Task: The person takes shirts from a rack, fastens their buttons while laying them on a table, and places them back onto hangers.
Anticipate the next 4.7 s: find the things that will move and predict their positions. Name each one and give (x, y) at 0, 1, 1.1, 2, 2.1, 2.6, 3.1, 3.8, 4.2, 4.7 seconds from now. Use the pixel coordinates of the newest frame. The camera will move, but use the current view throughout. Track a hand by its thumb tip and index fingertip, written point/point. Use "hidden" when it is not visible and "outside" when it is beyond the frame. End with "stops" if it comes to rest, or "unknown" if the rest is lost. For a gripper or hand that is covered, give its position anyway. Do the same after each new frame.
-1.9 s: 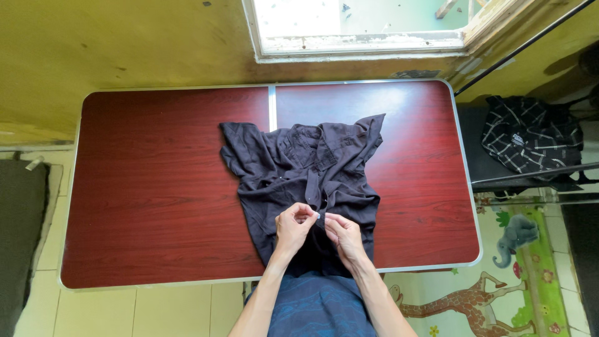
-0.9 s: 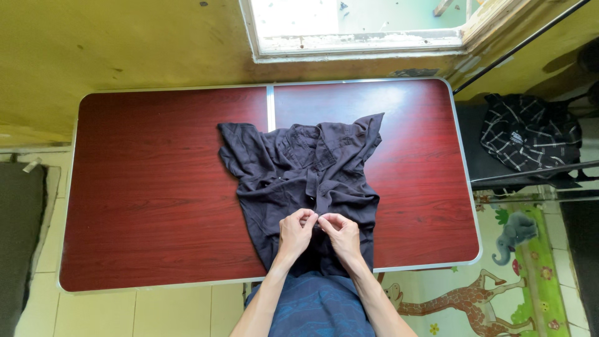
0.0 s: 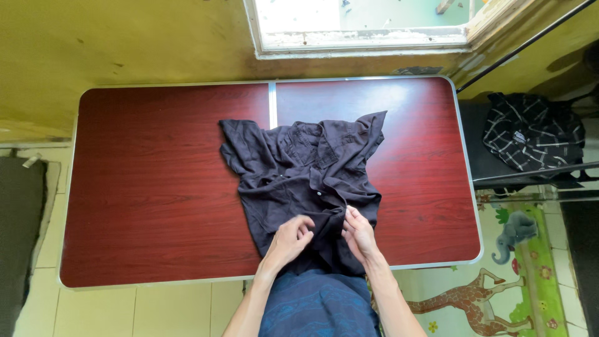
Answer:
left hand: (311, 236)/(312, 225) (306, 227)/(296, 220) (309, 246)/(300, 238) (319, 201)/(313, 199) (322, 200)/(317, 200) (288, 190)/(284, 188) (322, 204)/(317, 201) stops
right hand: (348, 210)/(340, 206) (344, 213)/(343, 214) (336, 223)/(336, 223) (324, 201)/(326, 199) (328, 203)/(328, 200) (362, 201)/(363, 201) (322, 216)/(322, 215) (325, 210)/(326, 209) stops

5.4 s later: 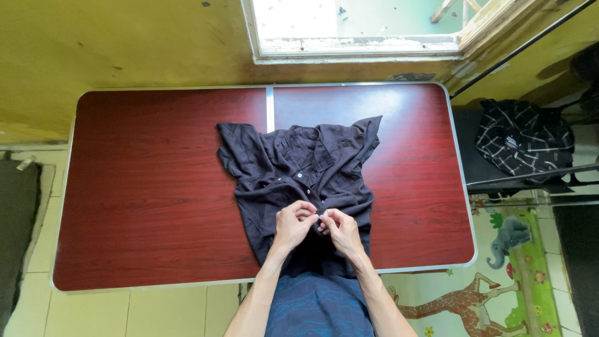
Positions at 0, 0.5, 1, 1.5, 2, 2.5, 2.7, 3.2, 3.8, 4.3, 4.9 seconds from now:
left hand: (316, 215)/(314, 210) (316, 227)/(314, 223) (308, 215)/(306, 212) (303, 218)/(296, 217) (286, 202)/(282, 203) (306, 198)/(303, 197) (317, 203)/(314, 201) (318, 204)/(317, 199) (316, 209)/(316, 204) (319, 221)/(318, 210) (314, 219)/(315, 216)
right hand: (323, 216)/(321, 219) (326, 218)/(325, 218) (312, 228)/(323, 220) (349, 217)/(355, 210) (375, 203)/(376, 199) (373, 192)/(363, 190) (344, 197)/(345, 192) (331, 205)/(329, 200) (324, 214)/(323, 206) (323, 219)/(324, 215) (320, 226)/(320, 216)

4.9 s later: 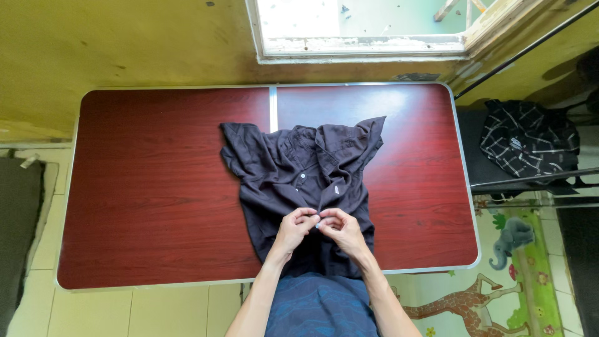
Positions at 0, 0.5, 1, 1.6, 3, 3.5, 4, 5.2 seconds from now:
left hand: (315, 218)/(316, 216) (316, 233)/(315, 234) (299, 217)/(291, 215) (300, 216)/(295, 214) (321, 207)/(321, 202) (314, 201)/(313, 199) (319, 202)/(317, 198) (321, 207)/(316, 202)
right hand: (321, 226)/(321, 216) (324, 222)/(327, 213) (338, 223)/(340, 222) (325, 220)/(335, 219) (328, 214)/(328, 202) (330, 211)/(328, 204) (326, 211)/(325, 204) (321, 214)/(322, 211)

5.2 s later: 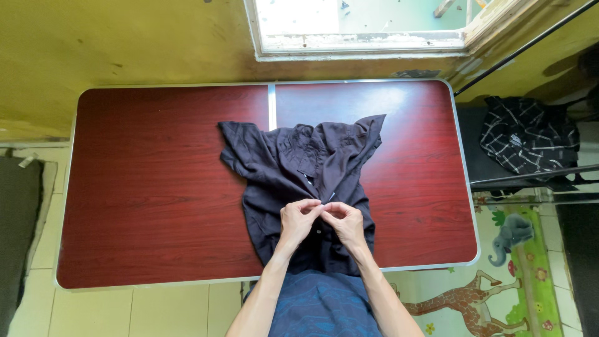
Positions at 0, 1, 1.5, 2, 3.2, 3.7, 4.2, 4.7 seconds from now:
left hand: (322, 206)/(318, 201) (318, 233)/(314, 224) (309, 208)/(308, 205) (309, 200)/(299, 199) (296, 184)/(295, 185) (295, 209)/(293, 211) (311, 198)/(303, 189) (308, 162)/(302, 164)
right hand: (323, 213)/(324, 210) (319, 217)/(320, 212) (335, 217)/(339, 215) (321, 208)/(326, 201) (356, 193)/(353, 190) (351, 214)/(349, 203) (350, 195)/(359, 184) (330, 179)/(340, 174)

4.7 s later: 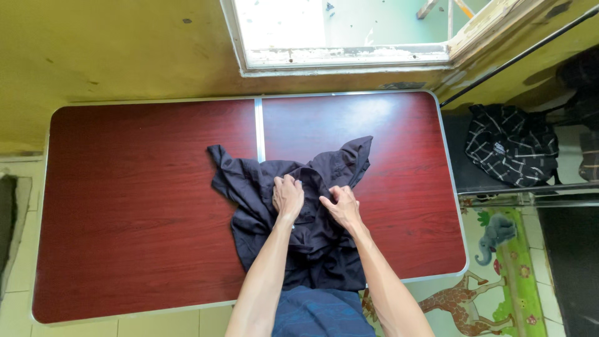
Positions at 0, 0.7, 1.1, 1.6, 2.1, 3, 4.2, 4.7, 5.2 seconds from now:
dark short-sleeved button-up shirt: (299, 219) (306, 227) (306, 229) (306, 229) (306, 229) (309, 236) (333, 324) (319, 316) (302, 256)
left hand: (299, 180)/(293, 181) (268, 214)/(265, 210) (251, 221)/(247, 215) (280, 243)/(275, 231) (247, 220)/(250, 216) (262, 235)/(273, 209) (261, 333)/(266, 300) (246, 302)/(248, 297) (260, 208)/(244, 198)
right hand: (322, 196)/(332, 190) (366, 195)/(364, 197) (366, 207)/(368, 197) (354, 231)/(354, 216) (370, 217)/(371, 210) (355, 220)/(352, 214) (413, 303)/(405, 296) (391, 282)/(386, 286) (353, 196)/(353, 191)

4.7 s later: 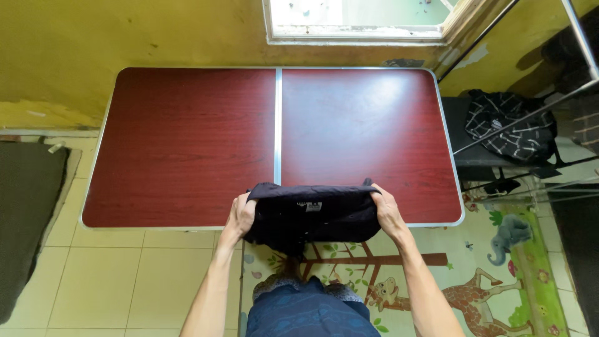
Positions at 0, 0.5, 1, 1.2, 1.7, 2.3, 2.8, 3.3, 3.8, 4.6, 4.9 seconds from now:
dark short-sleeved button-up shirt: (312, 215) (303, 182) (300, 183) (300, 184) (295, 185) (295, 182) (294, 184) (296, 183) (293, 184) (302, 184) (300, 183)
left hand: (254, 194)/(256, 199) (272, 141)/(260, 133) (261, 171)/(253, 156) (262, 165)/(256, 164) (249, 175)/(247, 169) (239, 164)/(234, 159) (241, 158)/(241, 150) (257, 156)/(252, 154) (237, 155)/(237, 148) (310, 156)/(314, 152) (297, 161)/(301, 156)
right hand: (374, 191)/(370, 198) (348, 136)/(349, 134) (330, 158)/(335, 147) (300, 159)/(306, 148) (310, 141)/(310, 145) (315, 141)/(318, 139) (315, 154)/(319, 153) (317, 149)/(318, 145) (349, 170)/(354, 164) (367, 173)/(372, 171) (362, 175)/(364, 159)

